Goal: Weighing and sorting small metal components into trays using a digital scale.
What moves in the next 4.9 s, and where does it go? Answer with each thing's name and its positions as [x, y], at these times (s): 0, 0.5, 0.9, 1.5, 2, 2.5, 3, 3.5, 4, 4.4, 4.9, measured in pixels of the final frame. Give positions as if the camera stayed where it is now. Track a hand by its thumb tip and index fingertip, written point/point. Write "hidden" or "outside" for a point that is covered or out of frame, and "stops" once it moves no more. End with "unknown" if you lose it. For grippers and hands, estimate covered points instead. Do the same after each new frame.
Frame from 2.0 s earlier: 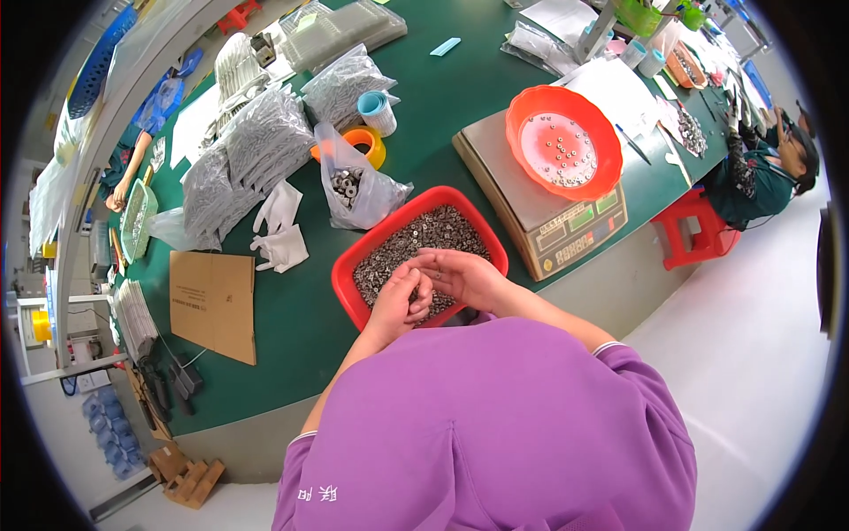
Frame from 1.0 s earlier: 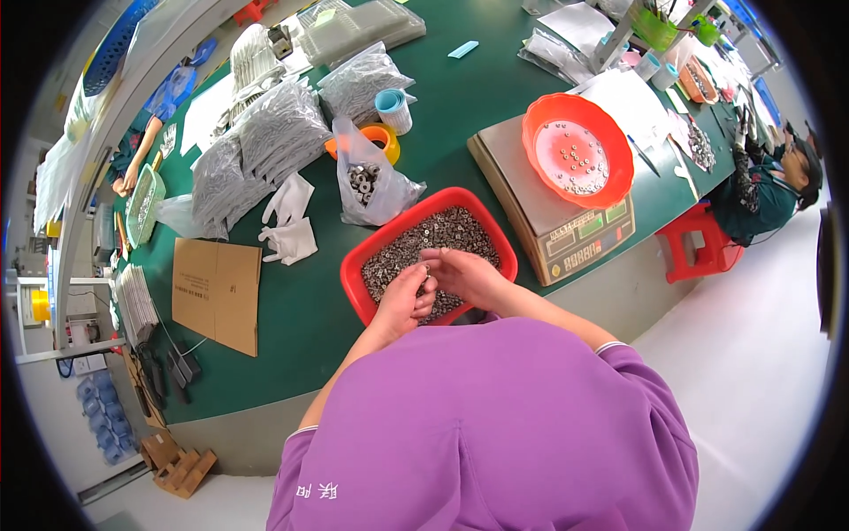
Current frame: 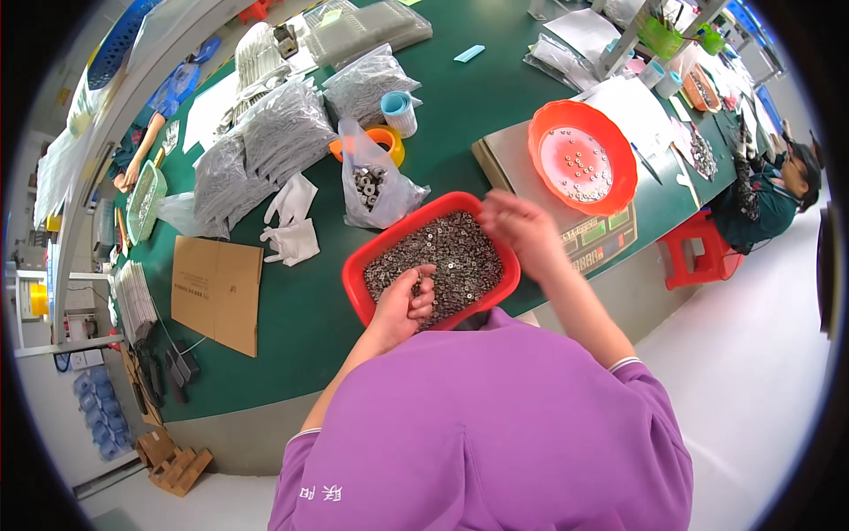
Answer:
handful of small metal nuts: [417, 288] [428, 291] [427, 292] [427, 293] [432, 290] [410, 288] [414, 281] [426, 291] [428, 294] stops
left hand: [415, 272]/[430, 269] [428, 279]/[440, 271] [426, 273]/[441, 265] [429, 280]/[444, 267] [432, 273]/[445, 263] [405, 274]/[414, 271] [410, 268]/[426, 261] [427, 273]/[440, 268] [429, 276]/[445, 263] stops
right hand: [505, 214]/[493, 196] [484, 229]/[469, 221] [455, 253]/[431, 254] [560, 178]/[554, 163] [459, 250]/[430, 254] [559, 178]/[555, 158] [429, 299]/[423, 291] [456, 252]/[432, 256] [458, 251]/[429, 257] stops

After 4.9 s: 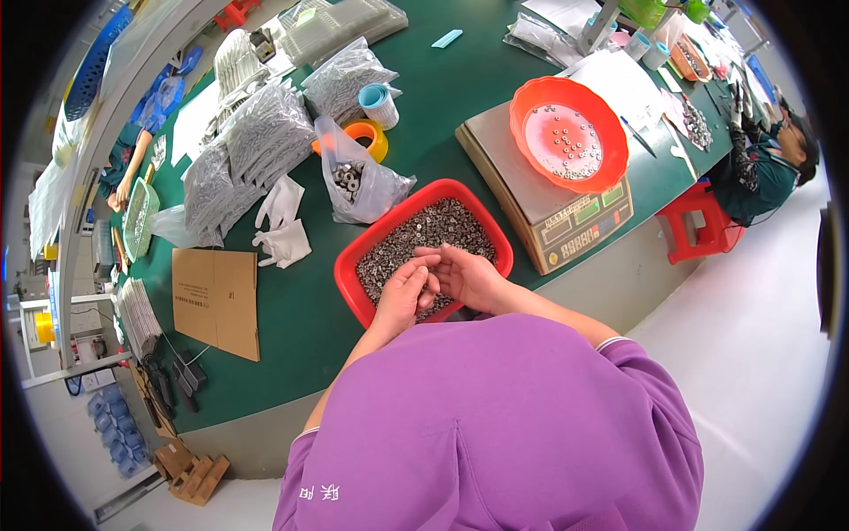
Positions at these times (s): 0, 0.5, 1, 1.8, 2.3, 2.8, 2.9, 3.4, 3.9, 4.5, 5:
right hand: [447, 246]/[418, 253] [465, 231]/[451, 217] [536, 160]/[530, 145] [519, 177]/[508, 160] [472, 210]/[452, 211] [448, 240]/[423, 239] [462, 231]/[443, 218] [540, 151]/[538, 136] [446, 239]/[412, 252] [551, 146]/[544, 127] [448, 235]/[415, 250]

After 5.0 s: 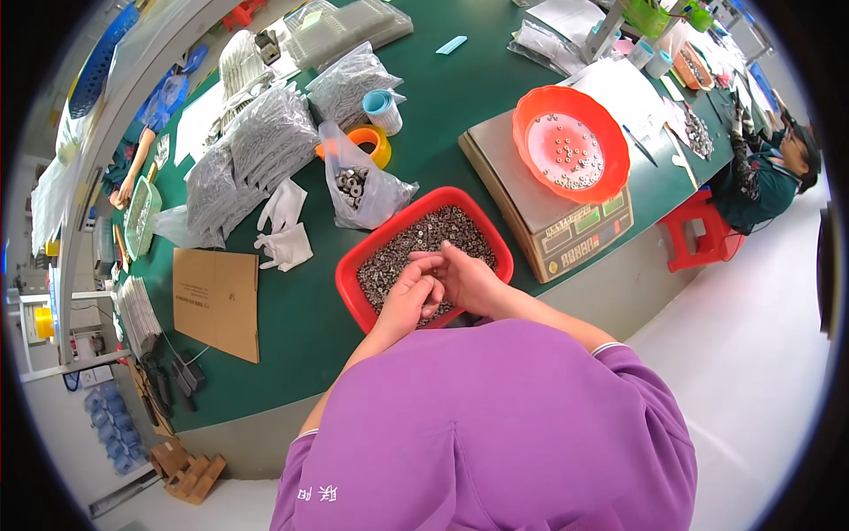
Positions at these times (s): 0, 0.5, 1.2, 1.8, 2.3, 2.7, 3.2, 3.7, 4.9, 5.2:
left hand: [430, 280]/[442, 269] [417, 281]/[426, 271] [433, 283]/[449, 264] [432, 279]/[443, 258] [419, 273]/[436, 265] [413, 277]/[425, 273] [430, 279]/[444, 257] [420, 287]/[430, 265] [415, 278]/[428, 267] [425, 281]/[437, 270]
right hand: [447, 243]/[414, 257] [522, 183]/[511, 166] [447, 242]/[413, 256] unknown

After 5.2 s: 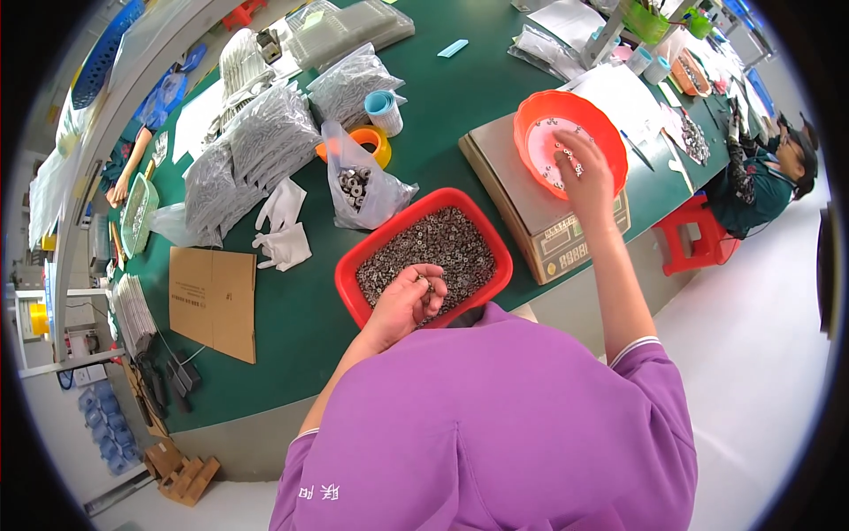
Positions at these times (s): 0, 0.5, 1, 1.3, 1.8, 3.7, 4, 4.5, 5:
left hand: [427, 281]/[439, 271] [437, 285]/[451, 270] [421, 276]/[433, 271] [424, 275]/[440, 268] [429, 279]/[444, 262] [422, 281]/[433, 259] [422, 284]/[431, 264] [436, 287]/[446, 264] [435, 293]/[431, 240]
right hand: [560, 155]/[557, 138] [455, 243]/[419, 258] [556, 162]/[549, 144] [508, 194]/[498, 182] [451, 247]/[417, 259] [458, 247]/[441, 240] [572, 147]/[564, 132] [447, 246]/[413, 267] [456, 245]/[425, 271]

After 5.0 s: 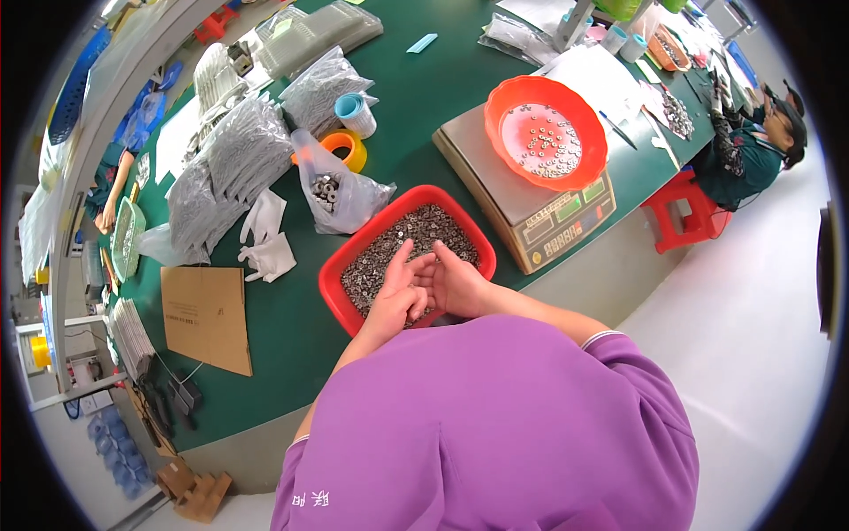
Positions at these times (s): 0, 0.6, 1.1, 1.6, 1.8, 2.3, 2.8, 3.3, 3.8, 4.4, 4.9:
handful of small metal nuts: hidden hidden hidden hidden hidden hidden [391, 271] [396, 286] [401, 284] [401, 286] [396, 298]
left hand: [417, 292]/[409, 239] [407, 287]/[395, 239] [398, 291]/[401, 254] [407, 270]/[415, 258] [427, 282]/[430, 259] [410, 304]/[407, 270] [405, 287]/[409, 272] [395, 269]/[400, 268] [399, 262]/[416, 259] [399, 261]/[417, 263] [391, 267]/[410, 269]
right hand: [436, 242]/[406, 270] [429, 251]/[400, 269] [506, 179]/[494, 158] [430, 233]/[404, 243] [423, 246]/[397, 259] [532, 154]/[519, 135] [439, 236]/[425, 228] [435, 246]/[423, 238] [431, 244]/[405, 253] [430, 245]/[401, 254] [414, 297]/[388, 291]

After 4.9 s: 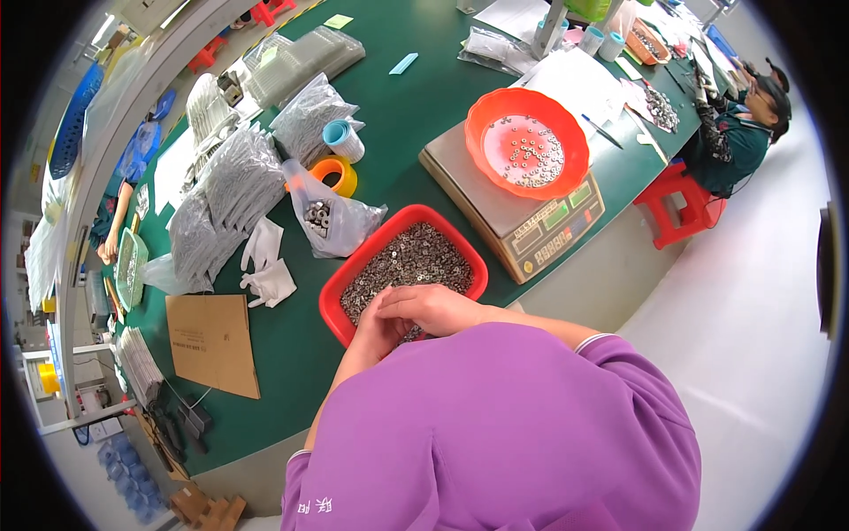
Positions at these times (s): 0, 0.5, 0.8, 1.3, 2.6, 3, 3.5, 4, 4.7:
handful of small metal nuts: [394, 316] [393, 306] [400, 298] [407, 314] [397, 306] [398, 300] [405, 311] [397, 303] [408, 313]
left hand: [387, 286]/[406, 287] [393, 286]/[410, 279] [399, 288]/[416, 277] [408, 294]/[415, 267] [395, 290]/[407, 278] [396, 291]/[409, 280] [404, 294]/[414, 270] [396, 296]/[409, 279] [405, 291]/[415, 268]
right hand: [410, 313]/[384, 310] [528, 153]/[523, 136] [452, 210]/[438, 204] [420, 256]/[388, 272] [424, 263]/[402, 255] [521, 150]/[512, 133] [420, 257]/[387, 274] [498, 173]/[488, 155] [421, 256]/[387, 278]

